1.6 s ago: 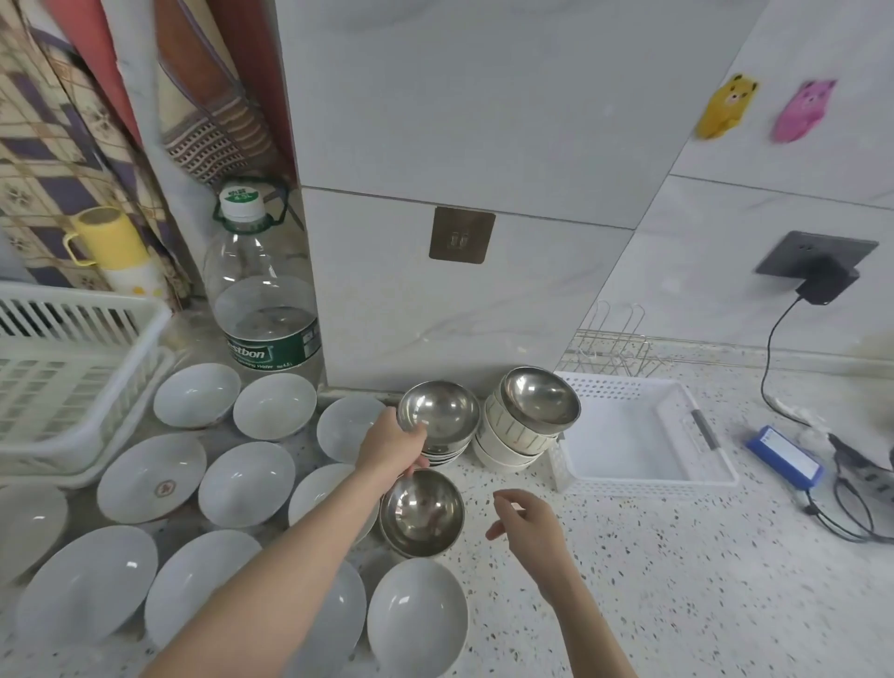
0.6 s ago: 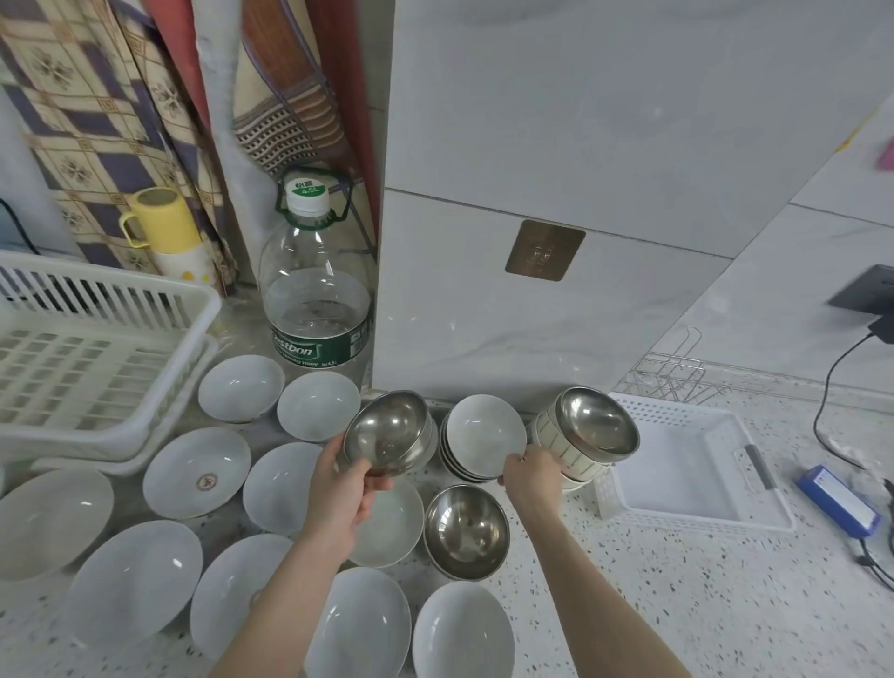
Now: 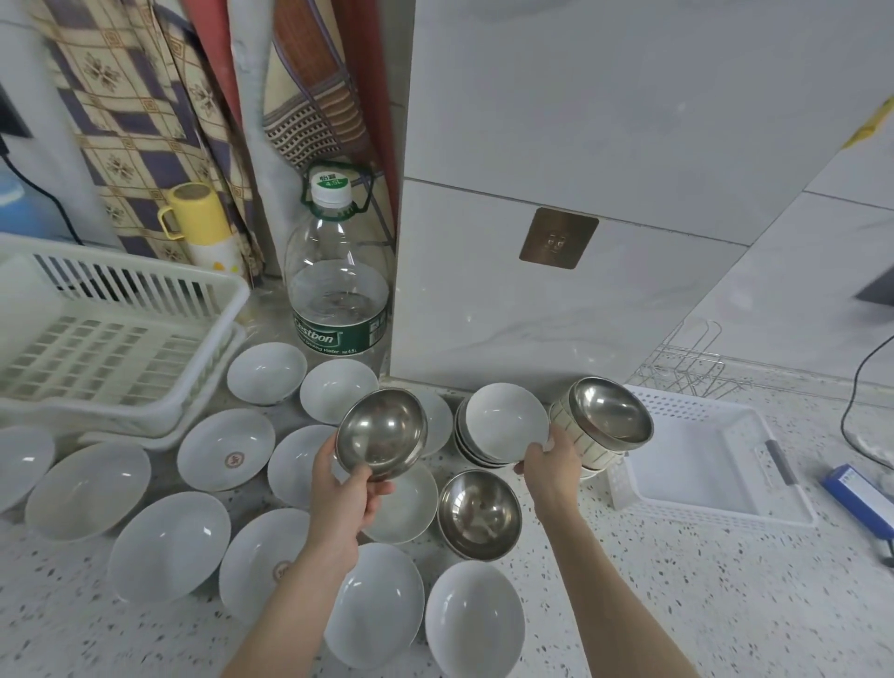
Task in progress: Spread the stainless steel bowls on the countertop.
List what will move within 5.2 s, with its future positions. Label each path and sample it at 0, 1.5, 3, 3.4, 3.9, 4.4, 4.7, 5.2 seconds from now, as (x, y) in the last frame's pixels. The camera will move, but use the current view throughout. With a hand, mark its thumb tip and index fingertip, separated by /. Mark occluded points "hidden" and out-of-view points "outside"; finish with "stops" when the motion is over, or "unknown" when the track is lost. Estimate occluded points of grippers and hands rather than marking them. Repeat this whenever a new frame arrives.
stainless steel bowl: (381, 433) (564, 529) (565, 520) stops
white porcelain bowl: (507, 422) (667, 564) (564, 625) (561, 623) stops
left hand: (371, 467)/(354, 430) (552, 557)/(507, 501) (533, 623)/(516, 625) (532, 621)/(520, 628) (492, 498)/(476, 501) (462, 432)/(448, 396) (458, 432)/(469, 402) (456, 426)/(475, 397)
right hand: (539, 451)/(539, 426) (718, 603)/(714, 573) (619, 657)/(606, 624) (616, 652)/(605, 621) (636, 561)/(637, 545) (577, 524)/(574, 512) (573, 527)/(570, 512) (557, 512)/(549, 507)

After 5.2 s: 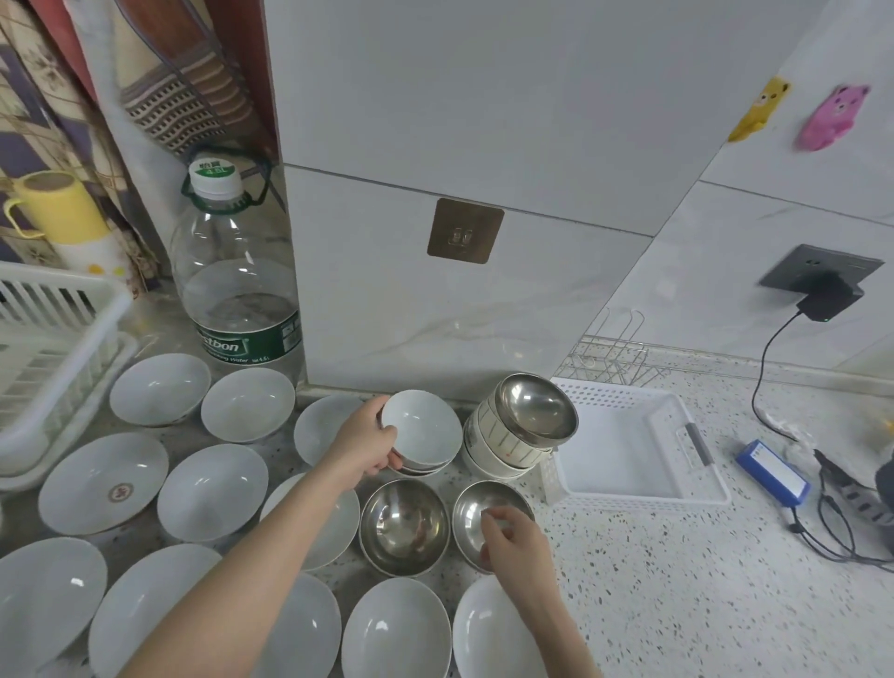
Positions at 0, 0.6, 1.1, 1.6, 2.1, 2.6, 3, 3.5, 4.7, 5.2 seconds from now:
white bowl with red pattern: (422, 428) (350, 418) (345, 432) (335, 448) (412, 485) (464, 509) (475, 535) (498, 562) (620, 674) (613, 665)
small white porcelain bowl: hidden (422, 433) (422, 434) (438, 435) (584, 512) (605, 557) (584, 551) (581, 546) stops
left hand: (379, 435)/(399, 402) (329, 452)/(336, 419) (324, 470)/(332, 443) (314, 492)/(319, 459) (394, 527)/(397, 486) (459, 556)/(449, 510) (473, 584)/(460, 532) (492, 612)/(487, 562) outside/(629, 626) outside/(646, 627)
right hand: (483, 518)/(475, 513) (444, 459)/(440, 478) (447, 465)/(439, 464) (462, 476)/(448, 463) (599, 566)/(593, 578) (630, 593)/(615, 592) (619, 579)/(602, 566) (608, 560)/(591, 564) (650, 663)/outside (639, 655)/(630, 675)

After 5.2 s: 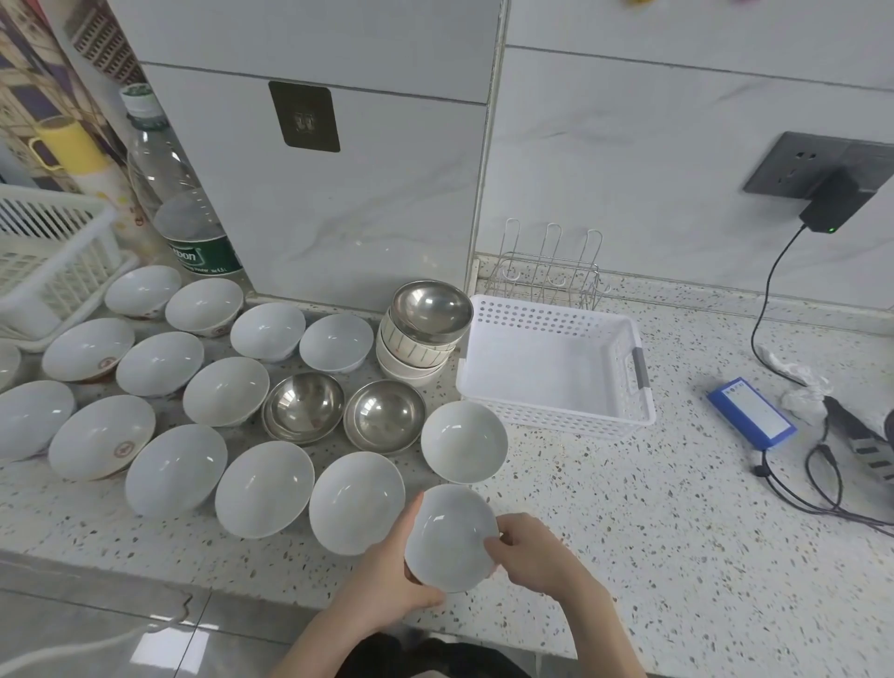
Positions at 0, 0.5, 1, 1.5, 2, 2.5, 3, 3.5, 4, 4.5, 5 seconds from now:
stainless steel bowl: (430, 312) (430, 312) (430, 312) (434, 310) (426, 298) (347, 304) (336, 326) (363, 344) (490, 426) (491, 459) (465, 457)
cream striped bowl: (418, 343) (418, 343) (418, 343) (418, 343) (418, 343) (429, 316) (433, 319) (484, 325) (625, 429) (578, 464) (555, 456)
left hand: (458, 589)/(457, 492) (452, 589)/(449, 485) (392, 423)/(396, 418) (412, 312)/(396, 306) (396, 299)/(393, 277) (320, 317)/(317, 307) (312, 334)/(313, 334) (329, 362)/(331, 344) (460, 445)/(456, 414) (477, 486)/(461, 460) (457, 493)/(436, 463)
right hand: (491, 539)/(477, 554) (486, 522)/(483, 546) (503, 435)/(486, 432) (482, 406)/(464, 408) (484, 388)/(467, 380) (456, 331)/(453, 349) (468, 332)/(468, 334) (515, 356)/(507, 344) (649, 472)/(640, 453) (618, 490)/(607, 476) (592, 475)/(585, 466)

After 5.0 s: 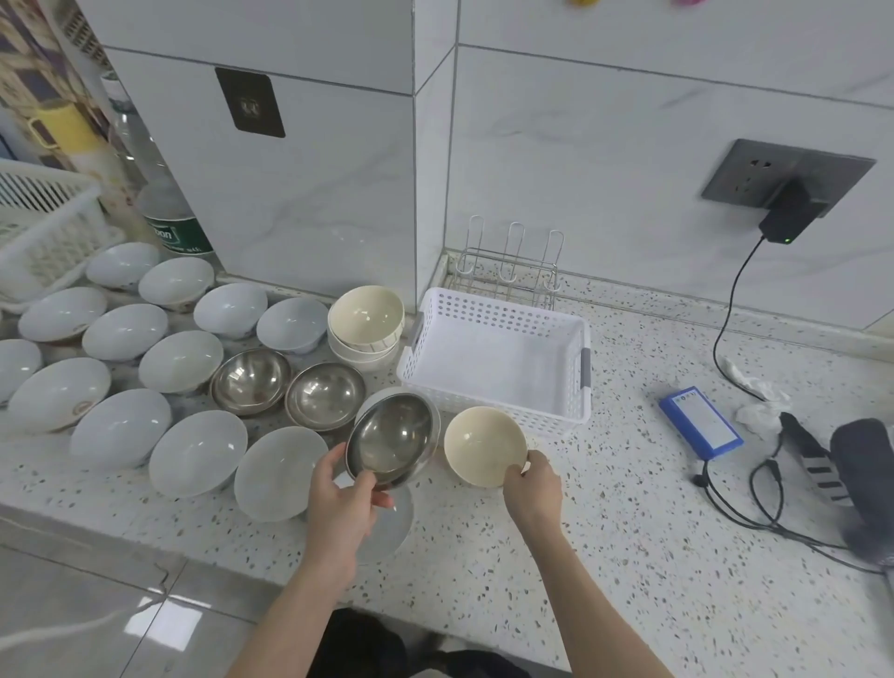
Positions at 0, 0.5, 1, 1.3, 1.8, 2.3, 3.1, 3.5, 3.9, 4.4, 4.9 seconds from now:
stainless steel bowl: (393, 439) (397, 437) (463, 516) (467, 541) (463, 542) (461, 536) stops
cream striped bowl: (366, 319) (366, 319) (366, 319) (366, 319) (366, 319) (366, 319) (366, 319) (365, 317) (367, 318) (364, 318) (294, 283)
left hand: (372, 470)/(356, 440) (376, 464)/(365, 437) (424, 522)/(430, 470) (461, 551)/(436, 487) (459, 591)/(430, 485) (449, 579)/(431, 481) (329, 356)/(327, 357) (347, 328)/(328, 321) (341, 326)/(347, 316) (338, 317)/(353, 306) (273, 302)/(283, 281)
right hand: (518, 468)/(517, 460) (514, 459)/(516, 451) (516, 488)/(504, 515) (511, 539)/(505, 532) (503, 545)/(500, 535) (496, 540)/(496, 527) (446, 372)/(445, 379) (414, 380)/(409, 388) (418, 383)/(413, 391) (415, 382)/(407, 386) (372, 336)/(397, 339)

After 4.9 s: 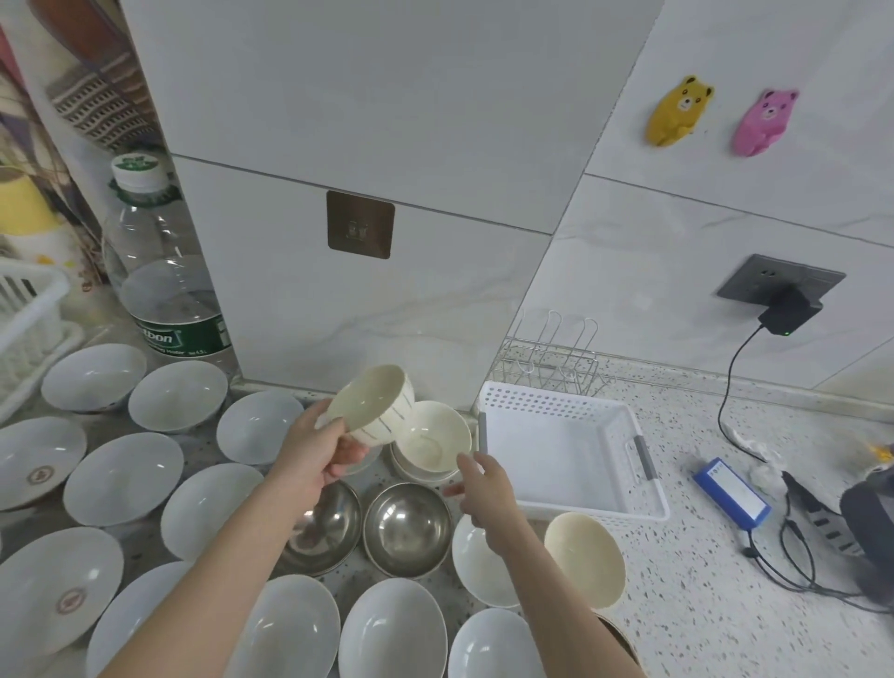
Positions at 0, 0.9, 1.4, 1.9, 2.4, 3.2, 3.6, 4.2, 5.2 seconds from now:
cream striped bowl: (372, 405) (348, 442) (498, 494) (605, 543) (627, 563) (657, 593) (736, 629) outside outside
small ivory bowl: (432, 436) (478, 430) (629, 506) (707, 586) (676, 576) (667, 569) stops
left hand: (344, 428)/(353, 402) (326, 467)/(330, 450) (469, 520)/(457, 475) (559, 567)/(533, 517) (576, 586)/(550, 531) (585, 611)/(572, 558) (644, 637)/(638, 564) outside/(702, 638) outside/(669, 628)
right hand: (460, 456)/(471, 449) (492, 473)/(495, 451) (649, 553)/(652, 519) (733, 632)/(731, 587) (708, 620)/(700, 572) (687, 601)/(689, 568) (744, 614)/(725, 639) outside outside

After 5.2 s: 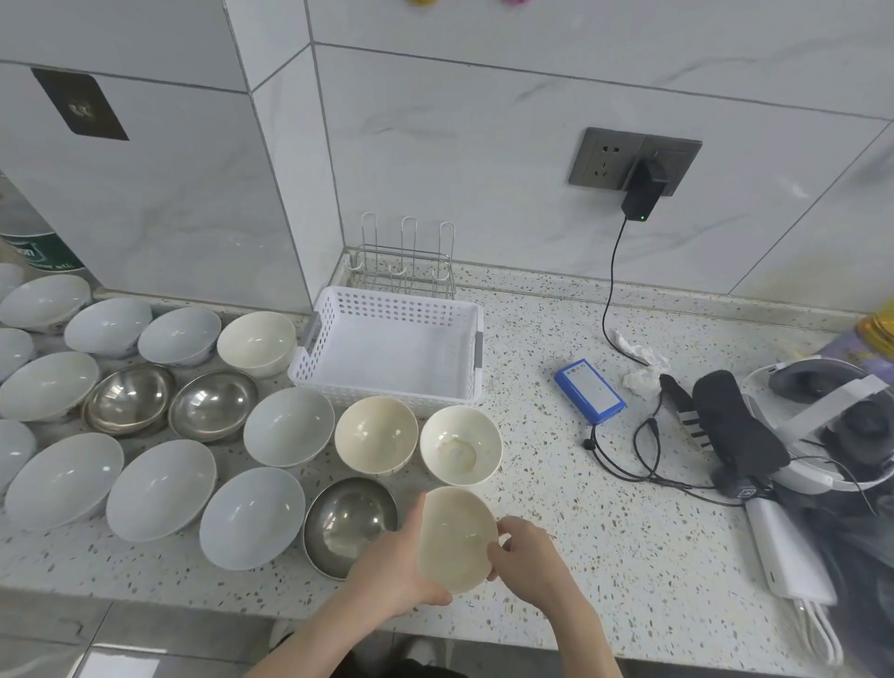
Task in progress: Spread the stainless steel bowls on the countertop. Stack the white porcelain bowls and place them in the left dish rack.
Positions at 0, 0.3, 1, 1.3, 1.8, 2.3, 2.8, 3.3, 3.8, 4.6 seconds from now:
cream striped bowl: (455, 538) (450, 537) (323, 540) hidden hidden hidden hidden hidden hidden hidden
left hand: (452, 599)/(434, 489) (450, 587)/(421, 483) (19, 500)/(26, 496) outside outside outside outside outside outside outside
right hand: (496, 545)/(485, 540) (485, 532)/(491, 533) (170, 455)/(152, 465) outside outside outside outside outside outside outside

